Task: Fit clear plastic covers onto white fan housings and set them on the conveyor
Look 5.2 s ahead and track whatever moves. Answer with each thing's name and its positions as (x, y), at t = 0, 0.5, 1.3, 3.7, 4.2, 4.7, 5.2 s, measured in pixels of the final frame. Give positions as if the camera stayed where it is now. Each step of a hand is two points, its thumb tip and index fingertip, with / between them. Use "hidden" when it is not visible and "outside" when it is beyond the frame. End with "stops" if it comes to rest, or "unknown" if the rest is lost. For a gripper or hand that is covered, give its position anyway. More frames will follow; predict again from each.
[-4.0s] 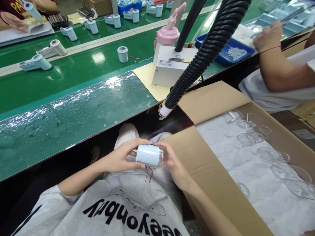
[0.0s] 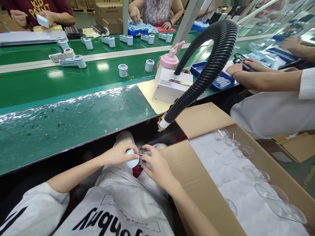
white fan housing: (132, 158) (141, 159) (141, 163) (21, 120) stops
white fan housing: hidden hidden hidden outside (117, 169) (132, 156) (136, 158)
clear plastic cover: (145, 156) (151, 161) (153, 166) hidden hidden hidden hidden
clear plastic cover: hidden hidden hidden hidden (138, 156) (145, 159) (149, 162)
left hand: (140, 157)/(139, 158) (141, 174)/(146, 151) (140, 180)/(148, 152) outside (125, 157)/(128, 160) (139, 166)/(140, 150) (138, 168)/(142, 149)
right hand: (144, 163)/(140, 163) (150, 155)/(154, 164) (148, 173)/(148, 159) unknown

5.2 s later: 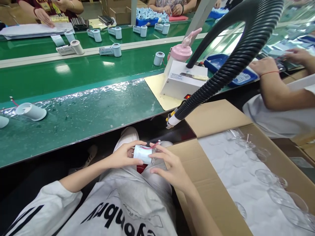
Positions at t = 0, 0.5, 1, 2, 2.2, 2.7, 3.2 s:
white fan housing: (143, 155) (146, 161) (146, 162) (159, 137) (157, 149) (155, 163) (154, 167)
clear plastic cover: (156, 159) (158, 165) (158, 164) (166, 144) (166, 155) (167, 166) (164, 171)
left hand: (144, 165)/(148, 146) (143, 179)/(153, 150) (142, 177)/(152, 148) (153, 144)/(155, 128) (149, 164)/(158, 140) (146, 177)/(161, 151) (144, 182)/(160, 156)
right hand: (150, 164)/(150, 157) (152, 173)/(153, 158) (154, 169)/(152, 154) (160, 147)/(162, 138) (158, 163)/(160, 151) (163, 170)/(160, 156) (166, 160)/(158, 161)

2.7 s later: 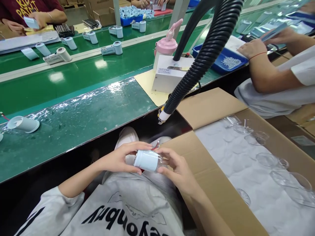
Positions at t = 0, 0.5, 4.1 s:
white fan housing: (147, 161) (146, 165) (117, 64)
left hand: (142, 176)/(154, 148) (140, 181)/(153, 153) (98, 136)/(112, 141)
right hand: (157, 167)/(154, 153) (159, 156)/(153, 159) (149, 165)/(142, 149)

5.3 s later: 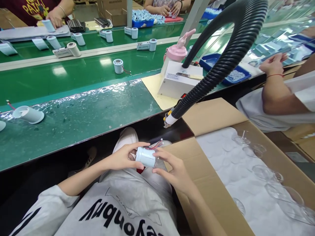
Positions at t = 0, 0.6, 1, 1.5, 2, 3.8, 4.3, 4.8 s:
white fan housing: (146, 157) (147, 161) (147, 163) (154, 143) (159, 131) (165, 153) (171, 166) (166, 170)
clear plastic cover: (159, 161) (160, 163) (159, 166) (160, 152) (163, 141) hidden hidden hidden
left hand: (146, 170)/(151, 146) (145, 177)/(154, 150) (144, 178)/(154, 152) (154, 148)/(157, 132) (162, 131)/(162, 122) (171, 164)/(165, 144) (177, 182)/(174, 162) (168, 181)/(166, 166)
right hand: (151, 169)/(151, 157) (156, 166)/(153, 154) (158, 158)/(154, 157) (164, 140)/(157, 143) (166, 127)/(161, 132) outside (216, 189)/(215, 166) (182, 165)/(165, 154)

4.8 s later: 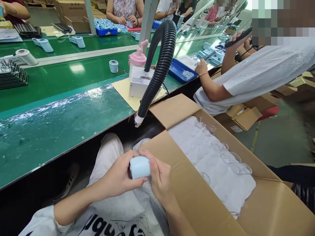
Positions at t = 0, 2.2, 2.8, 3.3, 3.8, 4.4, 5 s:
white fan housing: (140, 167) hidden hidden (130, 159) (124, 159) (126, 160) (130, 152)
clear plastic cover: hidden hidden hidden (183, 162) (136, 160) (137, 161) (142, 155)

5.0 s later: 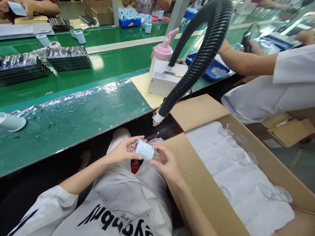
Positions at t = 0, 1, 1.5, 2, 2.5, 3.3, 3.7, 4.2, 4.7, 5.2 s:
white fan housing: (144, 150) (144, 143) (143, 151) (135, 151) (127, 151) (133, 157) (137, 154) (138, 157) (142, 157) (141, 162)
clear plastic cover: (157, 155) (214, 184) hidden hidden hidden hidden hidden hidden hidden hidden
clear plastic cover: (278, 193) (278, 193) (278, 193) (278, 193) (288, 185) (148, 150) (151, 156) (150, 157) (153, 161) (153, 165)
left hand: (143, 160)/(146, 138) (145, 144)/(145, 137) (152, 147)/(152, 144) unknown
right hand: (149, 161)/(151, 148) (209, 186)/(214, 178) outside (287, 179)/(278, 176) (312, 176)/(297, 172) (148, 156)/(143, 154) (149, 155)/(148, 161) (147, 156)/(149, 165) (146, 167)/(144, 155) (146, 174)/(147, 157)

